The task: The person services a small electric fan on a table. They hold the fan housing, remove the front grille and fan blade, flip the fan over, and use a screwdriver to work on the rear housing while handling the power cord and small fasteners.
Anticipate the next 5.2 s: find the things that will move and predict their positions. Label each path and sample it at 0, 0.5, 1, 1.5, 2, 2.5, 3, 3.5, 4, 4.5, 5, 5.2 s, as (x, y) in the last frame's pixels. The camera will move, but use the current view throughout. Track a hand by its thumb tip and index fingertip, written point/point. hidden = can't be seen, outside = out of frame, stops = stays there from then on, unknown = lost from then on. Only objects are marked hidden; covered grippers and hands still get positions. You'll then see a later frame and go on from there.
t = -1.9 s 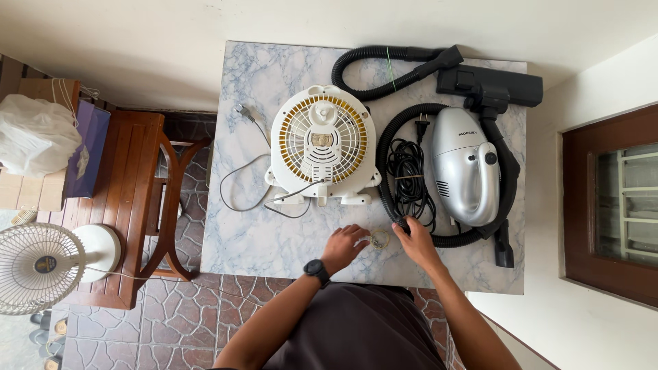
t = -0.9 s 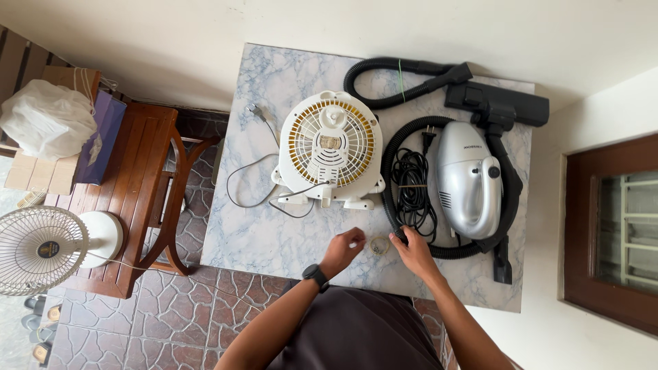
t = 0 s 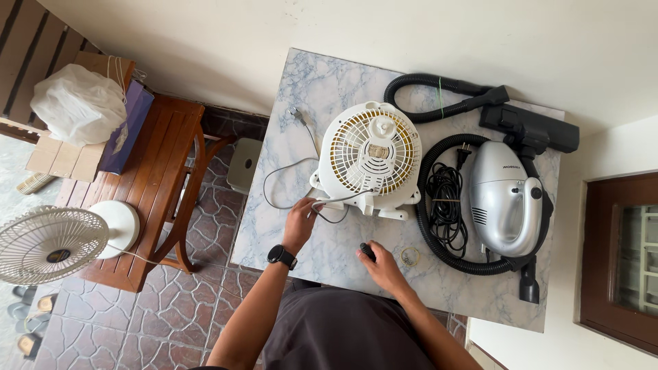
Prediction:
black-handled screwdriver: (367, 251) (367, 244) (358, 233) (349, 209) (339, 206) (331, 198) (331, 200) (326, 201) (324, 205) hidden hidden hidden
left hand: (320, 207)/(320, 202) (326, 204)/(328, 200) (327, 206)/(326, 194) (331, 206)/(332, 191) (336, 210)/(337, 192) (337, 207)/(337, 199) (334, 208)/(336, 198) stops
right hand: (358, 252)/(366, 256) (356, 246)/(366, 253) (347, 236)/(351, 236) (344, 214)/(347, 205) (339, 210)/(341, 200) (333, 204)/(340, 204) (341, 211)/(337, 207) (341, 210)/(337, 203) (341, 213)/(333, 204) (332, 209)/(327, 201) (327, 204)/(332, 196) (337, 210)/(331, 205)

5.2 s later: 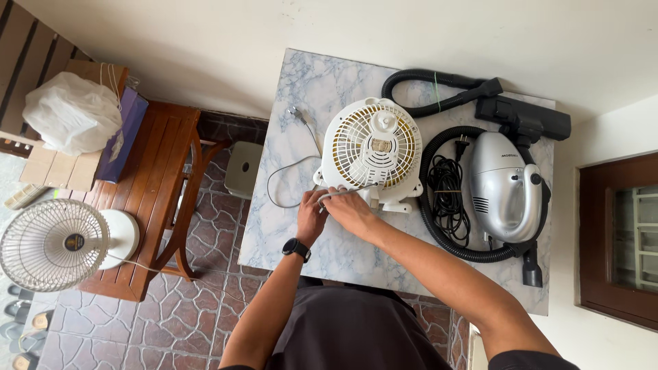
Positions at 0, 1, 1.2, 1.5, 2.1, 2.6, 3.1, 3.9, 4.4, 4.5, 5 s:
right hand: (338, 208)/(332, 203) (335, 207)/(332, 199) (342, 212)/(337, 206) (331, 205)/(335, 205) (329, 203)/(333, 196) (329, 203)/(333, 206) (328, 203)/(332, 201) (319, 198)/(324, 190) (325, 210)/(326, 183) (328, 207)/(325, 187) (325, 206)/(324, 191)

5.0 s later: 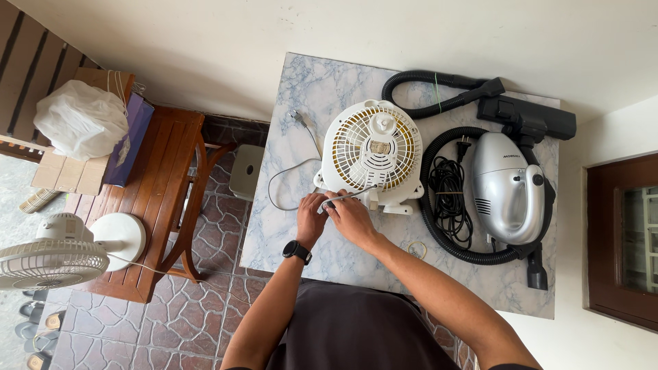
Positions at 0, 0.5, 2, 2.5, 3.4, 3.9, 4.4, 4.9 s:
left hand: (330, 207)/(330, 194) (330, 204)/(330, 195) (336, 203)/(336, 197) (326, 209)/(330, 192) (338, 211)/(342, 195) (340, 211)/(344, 202) (335, 216)/(340, 202) (336, 220)/(341, 204)
right hand: (327, 208)/(327, 194) (323, 205)/(323, 191) (351, 213)/(355, 206) (331, 214)/(323, 199) (347, 210)/(346, 210) (344, 217)/(343, 213) (342, 223)/(340, 221) (338, 219)/(339, 216)

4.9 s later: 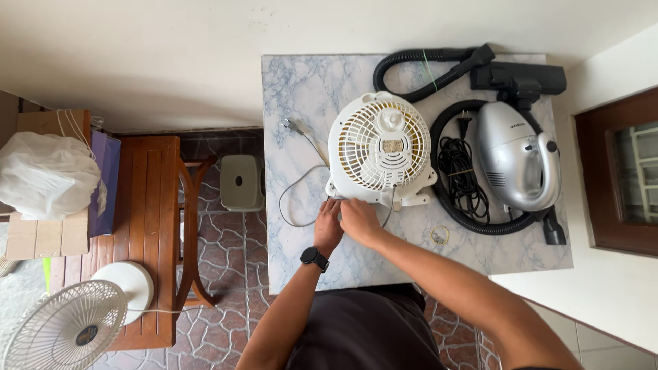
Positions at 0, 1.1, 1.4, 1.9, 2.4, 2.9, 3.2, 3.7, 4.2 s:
right hand: (346, 214)/(346, 211) (361, 214)/(358, 206) (359, 217)/(356, 211) (357, 214)/(356, 212) (349, 210)/(348, 207) (346, 216)/(344, 210) (337, 205)/(338, 203) (331, 214)/(330, 214) (326, 194)/(328, 191)

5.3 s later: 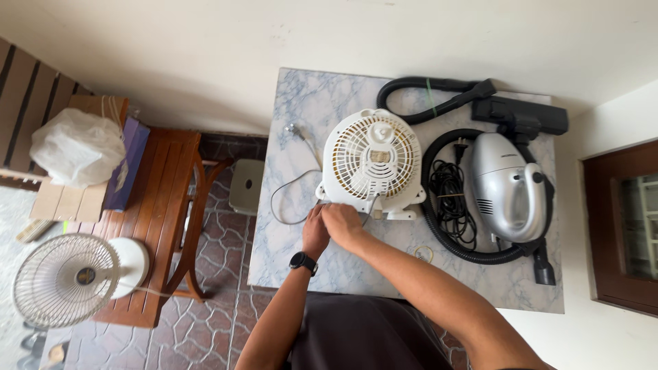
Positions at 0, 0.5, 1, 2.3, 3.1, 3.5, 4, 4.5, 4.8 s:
black-handled screwdriver: hidden hidden hidden (416, 267) (412, 266) (416, 266) (405, 246) (385, 232) (386, 232)
left hand: (334, 215)/(335, 200) (333, 214)/(334, 201) (334, 214)/(332, 201) (317, 222)/(311, 205) (315, 218)/(311, 203) (317, 218)/(314, 203) (315, 233)/(309, 221) (325, 226)/(316, 213) (333, 221)/(323, 202)
right hand: (328, 219)/(328, 213) (322, 217)/(321, 215) (319, 218)/(318, 214) (407, 264)/(409, 258) (404, 266)/(405, 261) (407, 264)/(409, 260) (395, 245)/(394, 248) (374, 226)/(374, 229) (374, 230)/(375, 229)

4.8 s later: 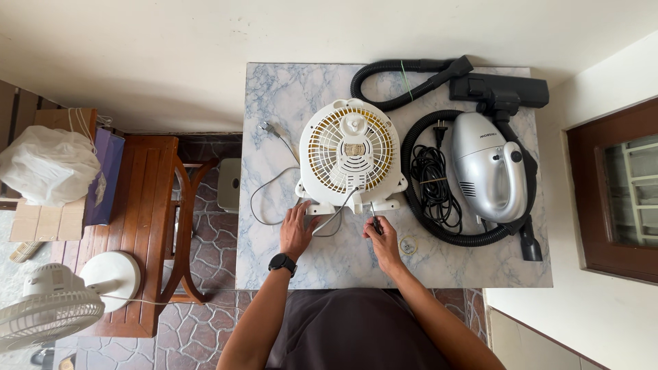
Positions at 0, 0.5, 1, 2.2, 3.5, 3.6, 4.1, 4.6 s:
black-handled screwdriver: (375, 221) (378, 211) (374, 206) (373, 205) (381, 216) (393, 215) (391, 210) (371, 209)
right hand: (363, 220)/(364, 219) (365, 208)/(366, 204) (362, 199)/(363, 197) (360, 198)/(360, 198) (374, 219)/(380, 207) (385, 220)/(390, 208) (390, 221)/(392, 211) (373, 215)/(373, 207)

